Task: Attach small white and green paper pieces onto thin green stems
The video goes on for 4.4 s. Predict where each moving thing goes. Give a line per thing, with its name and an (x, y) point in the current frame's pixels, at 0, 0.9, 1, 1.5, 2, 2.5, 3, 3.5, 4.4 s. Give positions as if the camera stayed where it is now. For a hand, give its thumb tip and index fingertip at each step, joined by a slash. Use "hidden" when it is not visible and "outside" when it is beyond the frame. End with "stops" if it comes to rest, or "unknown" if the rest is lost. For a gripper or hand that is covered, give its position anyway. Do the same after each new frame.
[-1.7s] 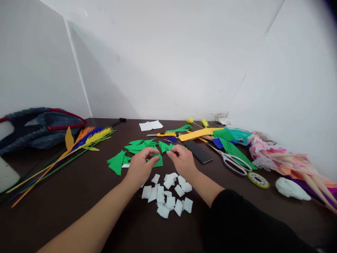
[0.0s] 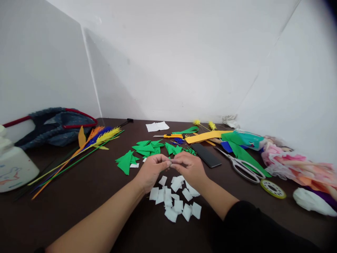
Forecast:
left hand: (171, 162)/(170, 165) (165, 161)/(165, 156) (166, 161)/(164, 153) (172, 163)/(169, 153) (173, 161)/(170, 155) (173, 160)/(169, 154) (173, 161)/(168, 152) (171, 162)/(167, 156) (171, 162)/(171, 167)
right hand: (171, 164)/(169, 164) (175, 158)/(175, 158) (174, 161)/(173, 160) (174, 161)/(176, 158) (175, 161)/(177, 158) (177, 160)/(175, 159) (176, 162)/(172, 160) (172, 164)/(173, 162) (175, 162)/(173, 161)

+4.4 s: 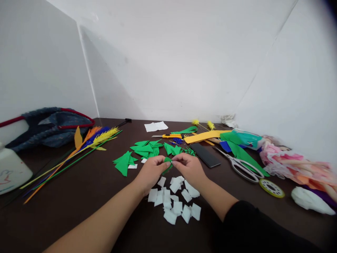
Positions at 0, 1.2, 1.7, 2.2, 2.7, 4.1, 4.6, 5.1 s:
left hand: (170, 162)/(170, 168) (174, 164)/(174, 167) (173, 162)/(174, 168) (172, 164)/(173, 169) (168, 164)/(161, 173) (172, 167)/(172, 176) (174, 167)/(172, 174) (172, 162)/(174, 170)

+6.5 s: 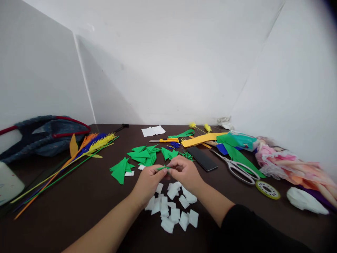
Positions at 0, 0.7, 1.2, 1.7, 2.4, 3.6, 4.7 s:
left hand: (168, 169)/(172, 174) (168, 166)/(171, 170) (169, 166)/(170, 172) (167, 169)/(172, 169) (166, 178)/(168, 170) (166, 174)/(164, 182) (170, 174)/(169, 170)
right hand: (171, 170)/(169, 168) (172, 170)/(166, 170) (171, 168)/(169, 167) (171, 170)/(172, 171) (170, 173)/(170, 175) (170, 174)/(168, 176) (172, 170)/(172, 174)

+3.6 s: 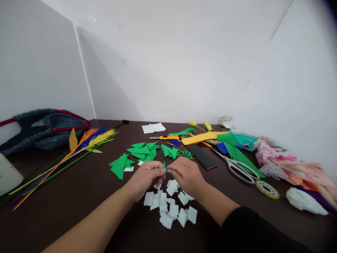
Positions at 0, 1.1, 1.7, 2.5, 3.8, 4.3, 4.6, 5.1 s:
left hand: (166, 170)/(164, 179) (170, 171)/(169, 166) (169, 174)/(168, 168) (165, 166)/(165, 178) (170, 168)/(170, 165) (170, 168)/(168, 176) (165, 162)/(162, 177) (165, 170)/(164, 175)
right hand: (170, 170)/(167, 172) (172, 166)/(172, 171) (170, 168)/(170, 173) (170, 171)/(169, 173) (173, 167)/(173, 174) (173, 168)/(173, 174) (171, 170)/(166, 171) (171, 156)/(169, 177)

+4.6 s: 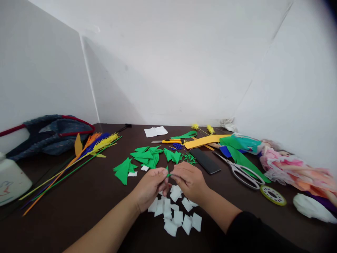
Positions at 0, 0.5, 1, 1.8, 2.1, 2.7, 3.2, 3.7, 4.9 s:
left hand: (169, 168)/(165, 183) (168, 176)/(167, 181) (170, 170)/(167, 183) (174, 178)/(172, 189) (173, 176)/(168, 192) (176, 180)/(174, 172) (170, 175)/(170, 182) (169, 174)/(168, 178) (172, 171)/(171, 179)
right hand: (175, 176)/(169, 177) (174, 161)/(172, 183) (170, 177)/(172, 185) (174, 172)/(178, 182) (175, 183)/(175, 187) (175, 178)/(179, 187) (173, 178)/(176, 186) (175, 163)/(171, 180) (179, 173)/(175, 173)

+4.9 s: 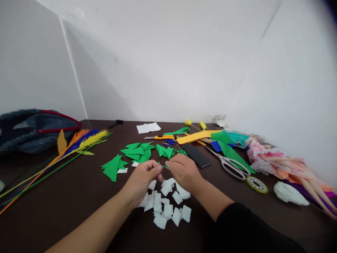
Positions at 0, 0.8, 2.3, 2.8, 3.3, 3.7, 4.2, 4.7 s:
green crepe paper piece: (164, 167) (163, 169) (156, 167) (166, 168) (165, 172) (164, 173) (168, 174) (166, 175)
crumpled white tissue: (290, 193) (290, 193) (290, 193) (283, 190) (280, 190) (235, 184) (233, 181) (231, 178)
left hand: (162, 166)/(161, 174) (164, 170)/(163, 176) (160, 167)/(157, 169) (167, 169)/(163, 170) (167, 172)/(165, 176) (167, 173)/(164, 175) (168, 175)/(166, 178) (166, 177)/(164, 181)
right hand: (169, 168)/(165, 168) (166, 167)/(169, 175) (246, 167)/(242, 167) (293, 199)/(292, 202) (292, 196)/(289, 198) (242, 179)/(241, 180) (239, 188)/(238, 192) (234, 186)/(230, 183)

